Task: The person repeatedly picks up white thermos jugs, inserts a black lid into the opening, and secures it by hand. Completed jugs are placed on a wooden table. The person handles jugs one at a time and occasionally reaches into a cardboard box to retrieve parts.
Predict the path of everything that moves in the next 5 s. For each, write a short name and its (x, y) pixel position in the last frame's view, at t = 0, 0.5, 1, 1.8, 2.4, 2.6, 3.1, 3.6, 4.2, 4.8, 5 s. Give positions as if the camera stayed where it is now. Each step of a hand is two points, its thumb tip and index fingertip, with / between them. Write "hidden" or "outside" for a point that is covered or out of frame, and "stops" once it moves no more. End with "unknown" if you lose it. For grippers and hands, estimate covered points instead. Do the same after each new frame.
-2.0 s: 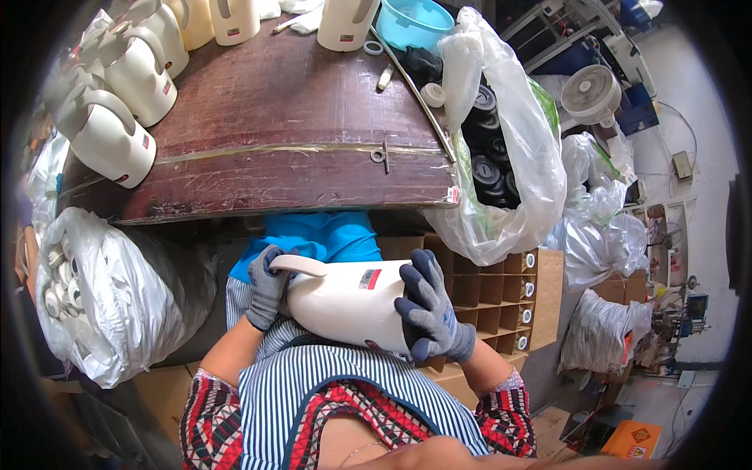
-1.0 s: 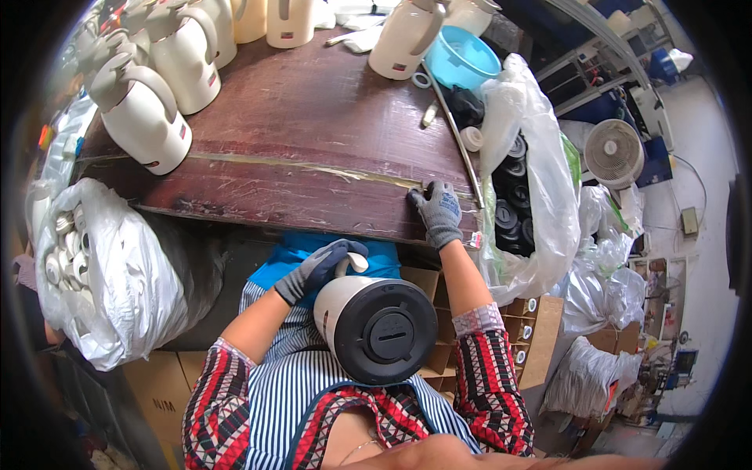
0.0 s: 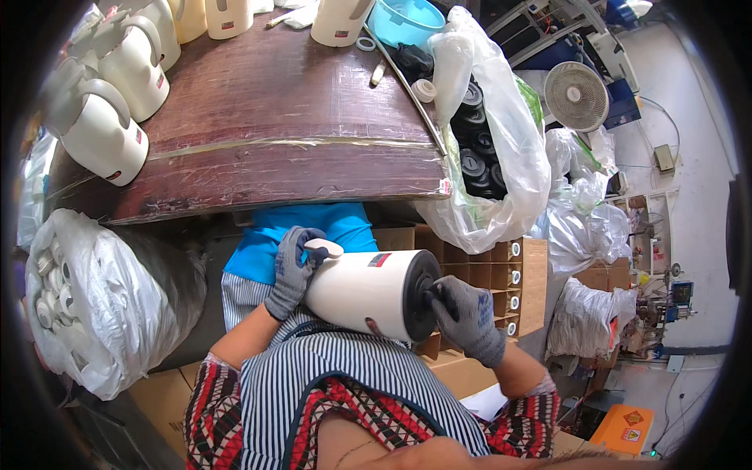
white thermos jug: (364, 294) (363, 288) (280, 243) (176, 117) (203, 134) (194, 136) (206, 138) (202, 150) (201, 142) (203, 132) (205, 133)
beige jug lid with lever: hidden hidden hidden (180, 65) (209, 87) (200, 85) (197, 88) (254, 35) (216, 98) (197, 88) (202, 88)
black round base cap: (422, 295) (433, 284) hidden hidden hidden hidden hidden hidden hidden hidden hidden
small metal T-shaped key: (430, 294) (410, 201) (396, 147) stops
left hand: (329, 253)/(320, 239) (307, 279)/(306, 253) (242, 191)/(268, 175) (260, 152)/(232, 121) (250, 183)/(228, 157) (232, 186)/(219, 150) (214, 185)/(216, 169) (207, 235)/(205, 214) (180, 197)/(198, 170) (188, 181)/(197, 167) (189, 181)/(199, 160)
right hand: (431, 300)/(433, 292) (442, 273)/(443, 279) (407, 155)/(398, 136) (177, 81)/(182, 18) (183, 50)/(167, 21) (160, 56)/(163, 52) (206, 115)/(141, 73) (253, 2)/outside (232, 141)/(156, 98) (198, 145)/(151, 76) (190, 116)/(153, 70)

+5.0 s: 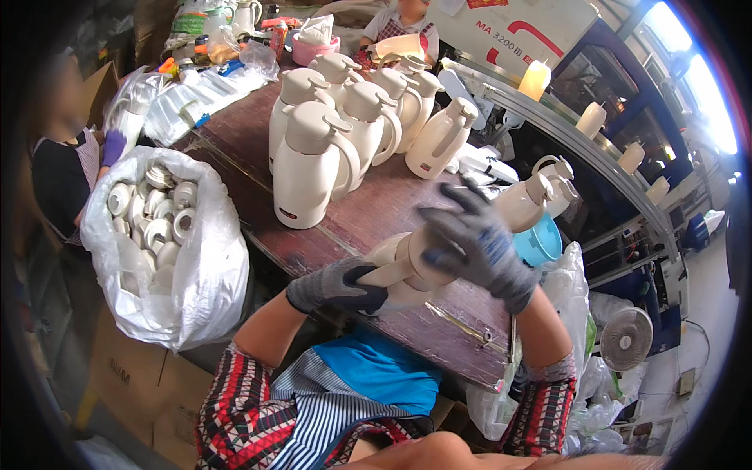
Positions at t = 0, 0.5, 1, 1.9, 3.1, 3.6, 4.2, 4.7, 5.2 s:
white thermos jug: (399, 270) (387, 264) (380, 229) (315, 150) (319, 156) stops
white thermos jug: (390, 112) (390, 112) (390, 112) (390, 112) (426, 328) (336, 336) (328, 326) (416, 373) (416, 373)
beige jug lid with lever: (432, 253) (423, 236) (401, 193) (331, 102) hidden hidden hidden hidden (353, 121)
silvered glass liner: hidden hidden hidden hidden hidden outside outside outside (526, 437)
left hand: (375, 297)/(384, 285) (411, 317)/(412, 291) (431, 265)/(414, 246) (305, 146)/(298, 133) (421, 279)/(438, 260) (346, 283)/(362, 276) (348, 288)/(364, 280) (486, 442)/(527, 412) (486, 458)/(517, 401)
right hand: (426, 274)/(421, 216) (428, 278)/(441, 235) (400, 225)/(420, 184) (395, 247)/(395, 241) (501, 422)/(506, 416) outside outside outside (527, 449)/(556, 425)

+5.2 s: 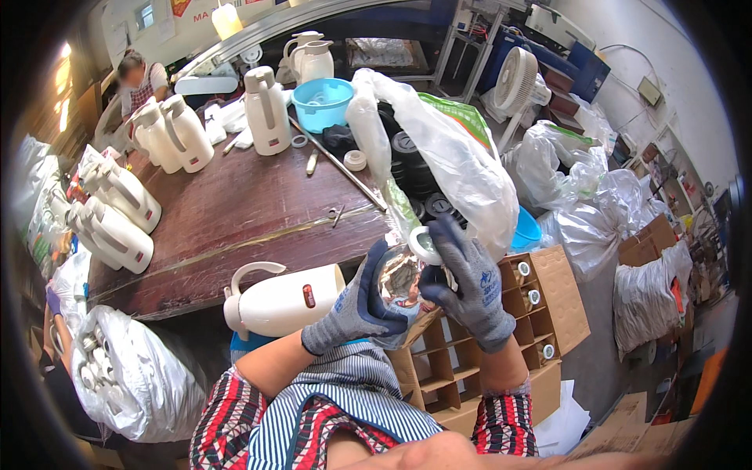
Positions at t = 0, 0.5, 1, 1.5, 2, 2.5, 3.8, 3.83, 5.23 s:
white thermos jug: (288, 301) (288, 301) (301, 325) (327, 338) (333, 336) (333, 339) (221, 381) (220, 382) (295, 393)
silvered glass liner: (409, 273) (402, 284) (403, 306) hidden hidden hidden (196, 371) (195, 371) (280, 396)
left hand: (404, 327)/(381, 241) (365, 318)/(345, 261) (240, 301)/(240, 283) (278, 300)/(272, 278) (285, 294)/(284, 270) (288, 295)/(285, 275) (262, 311)/(274, 309) (264, 310)/(275, 309) (278, 296)/(285, 291)
right hand: (433, 283)/(446, 226) (392, 337)/(426, 309) (444, 311)/(424, 305) (387, 316)/(373, 307) (380, 324)/(373, 312) (370, 331)/(361, 312) (405, 196)/(402, 183) (426, 203)/(423, 193) (294, 302)/(292, 267)

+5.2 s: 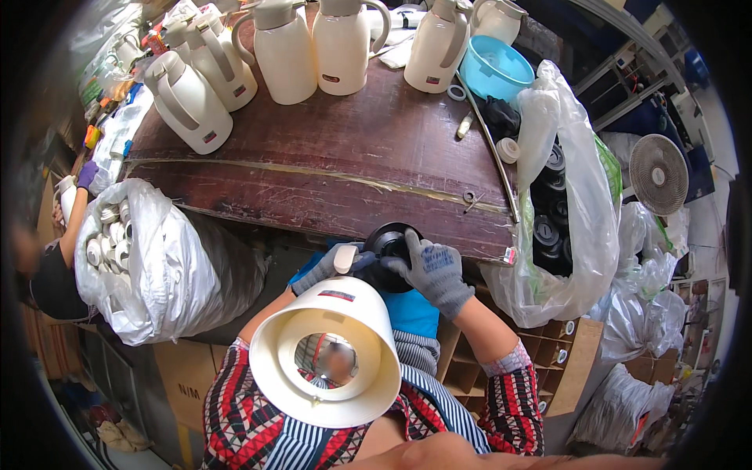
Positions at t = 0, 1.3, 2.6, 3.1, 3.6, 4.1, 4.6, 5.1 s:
white thermos jug: (329, 347) (372, 325) (368, 287) (357, 300) (330, 269) (334, 271) (366, 281) (387, 291)
black round base cap: (392, 254) (427, 215) (435, 212) (376, 299) (437, 265) (454, 273) (479, 290) hidden
silvered glass liner: (325, 360) (379, 331) (398, 281) hidden hidden hidden hidden hidden
left hand: (369, 250)/(376, 246) (336, 257)/(338, 255) (298, 257)/(301, 258) (294, 256)/(297, 248) (243, 246)/(242, 234) (242, 260)/(238, 245) (271, 274)/(258, 256) (305, 292)/(292, 277)
right hand: (390, 272)/(404, 233) (469, 216)/(469, 204) (417, 228)/(442, 188) (374, 370)/(367, 278) (459, 275)/(443, 229) (448, 288)/(455, 245) (437, 289)/(451, 245) (443, 307)/(455, 268)

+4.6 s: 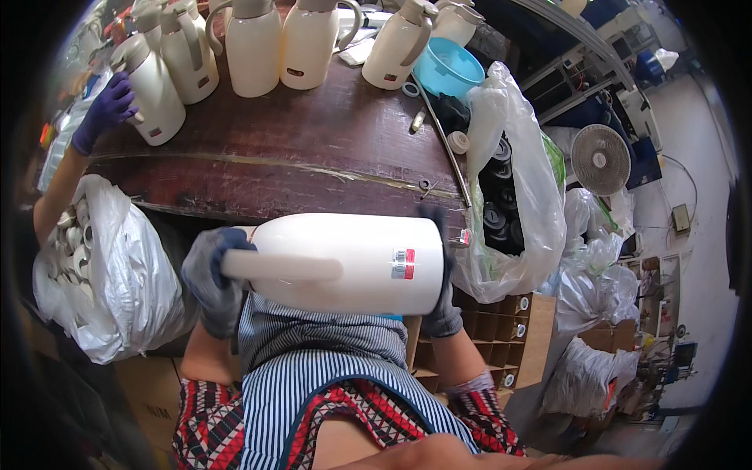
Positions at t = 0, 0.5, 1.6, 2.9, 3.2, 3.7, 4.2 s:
white thermos jug: (344, 263) (362, 273) (382, 292) (312, 259) (316, 281) (321, 274) (223, 192)
black round base cap: (445, 266) hidden (449, 295) (356, 242) (365, 269) (391, 263) hidden
small metal T-shaped key: (425, 186) (425, 186) (425, 186) (409, 233) (376, 265) (407, 262) hidden
left hand: (255, 262)/(241, 244) (290, 277)/(276, 263) (308, 269)/(303, 258) (260, 235)/(271, 236) (269, 236)/(278, 235) (252, 247)/(246, 235) (186, 161)/(185, 126)
right hand: (408, 268)/(415, 228) (412, 286)/(418, 249) (459, 275)/(444, 250) (410, 243)/(404, 229) (392, 277)/(376, 264) (398, 267)/(396, 255) (390, 224)/(391, 221)

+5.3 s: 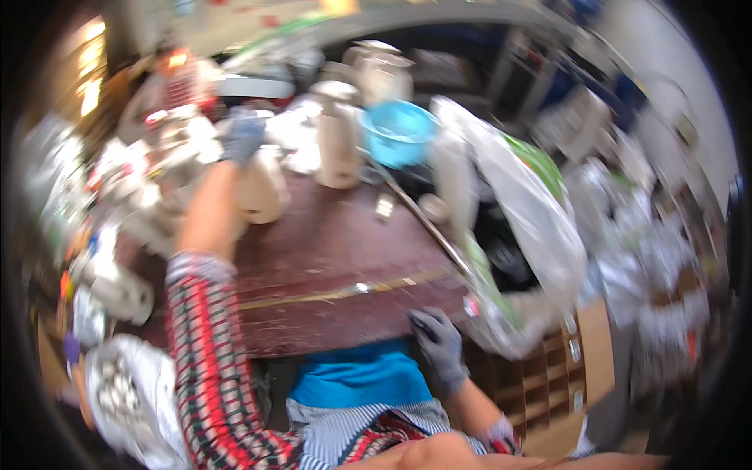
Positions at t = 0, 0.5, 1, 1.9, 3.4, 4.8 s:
white thermos jug: (261, 179) (288, 310) (319, 364) (427, 406) (403, 400) (413, 399)
silvered glass liner: hidden (597, 408) (577, 408) (625, 427) hidden hidden
left hand: (269, 135)/(271, 126) (230, 288)/(229, 270) (292, 331)/(291, 322) (523, 418)/(550, 325) (352, 377)/(344, 356) (369, 373)/(364, 354)
right hand: (417, 326)/(416, 314) (522, 358)/(536, 349) (566, 411)/(585, 406) (595, 394)/(615, 306) (461, 383)/(447, 361) (451, 413)/(441, 387)

